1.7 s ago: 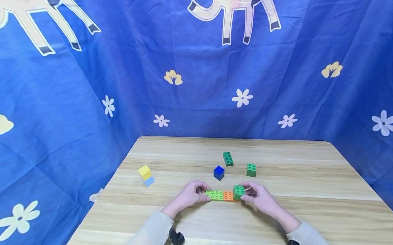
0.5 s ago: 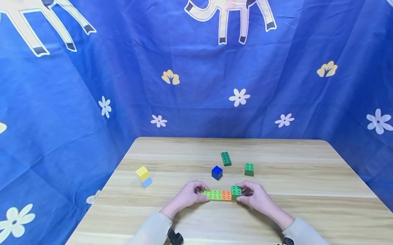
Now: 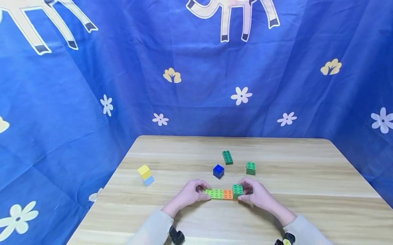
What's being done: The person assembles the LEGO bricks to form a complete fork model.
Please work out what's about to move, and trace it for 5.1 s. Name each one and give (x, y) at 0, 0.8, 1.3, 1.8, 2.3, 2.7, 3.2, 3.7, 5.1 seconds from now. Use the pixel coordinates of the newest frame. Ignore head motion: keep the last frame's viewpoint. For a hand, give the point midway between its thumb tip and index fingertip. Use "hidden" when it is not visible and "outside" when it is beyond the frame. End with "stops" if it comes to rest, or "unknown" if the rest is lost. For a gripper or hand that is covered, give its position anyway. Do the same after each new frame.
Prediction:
right hand: (228, 193) (228, 191) (236, 188) (242, 178) (247, 170) (246, 166) (243, 166) (242, 167) (240, 170)

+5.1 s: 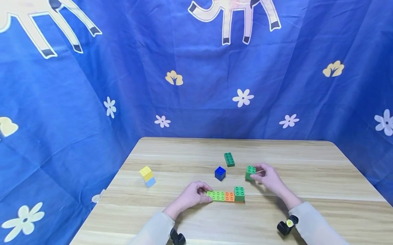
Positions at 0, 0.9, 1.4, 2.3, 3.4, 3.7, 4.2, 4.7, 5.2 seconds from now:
green square brick: (251, 173) (245, 176) (242, 177) (234, 182) (226, 191) stops
right hand: (242, 172) (236, 175) (233, 177) (225, 182) (216, 190) (216, 191) (216, 191) (215, 193) (215, 195)

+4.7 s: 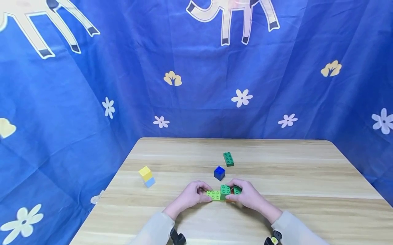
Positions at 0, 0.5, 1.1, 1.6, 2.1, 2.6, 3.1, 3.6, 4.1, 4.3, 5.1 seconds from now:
left hand: (201, 196) (201, 197) (202, 197) (202, 196) (201, 195) (200, 184) (204, 174) (208, 171) (210, 171) (210, 172) (203, 175)
right hand: (215, 194) (215, 195) (216, 191) (217, 191) (223, 189) (228, 190) stops

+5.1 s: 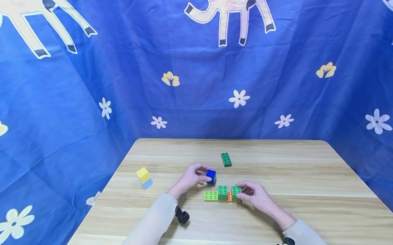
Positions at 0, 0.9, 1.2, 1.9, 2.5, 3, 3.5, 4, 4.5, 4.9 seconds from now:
dark blue square brick: (211, 177) (206, 184) (207, 189) (208, 191) stops
left hand: (200, 175) (196, 184) (197, 188) (198, 192) (199, 193) (198, 192) (198, 191) (198, 192) (197, 189) (201, 176)

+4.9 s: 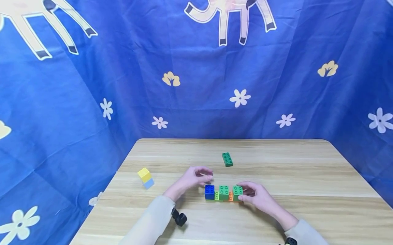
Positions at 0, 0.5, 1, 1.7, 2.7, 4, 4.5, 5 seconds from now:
dark green flat plate: (227, 159) (227, 159) (227, 159) (227, 159) (228, 162) (230, 164) (226, 162) (219, 162)
left hand: (202, 176) (208, 165) (209, 157) (211, 154) (215, 157) (218, 162) (213, 160) (205, 160)

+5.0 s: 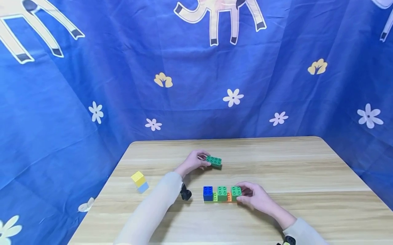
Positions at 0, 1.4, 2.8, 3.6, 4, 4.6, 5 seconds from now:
green square brick: (236, 193) (236, 193) (238, 180) (238, 178) (237, 179) (234, 185) (233, 187)
green square brick: (222, 193) (222, 193) (224, 178) (224, 176) (223, 178) (220, 185) (218, 187)
dark blue square brick: (208, 193) (208, 193) (211, 176) (211, 174) (209, 177) (205, 185) (204, 186)
dark green flat plate: (214, 162) (202, 171) (207, 190) (215, 200) stops
lime green flat plate: (215, 197) (215, 197) (217, 182) (217, 179) (216, 181) (212, 189) (211, 190)
orange flat plate: (229, 197) (229, 197) (230, 183) (231, 181) (230, 183) (227, 189) (225, 192)
left hand: (200, 161) (187, 170) (191, 190) (201, 201) (199, 199) (191, 187) (190, 186)
right hand: (226, 194) (225, 193) (228, 180) (229, 177) (227, 179) (224, 184) (222, 187)

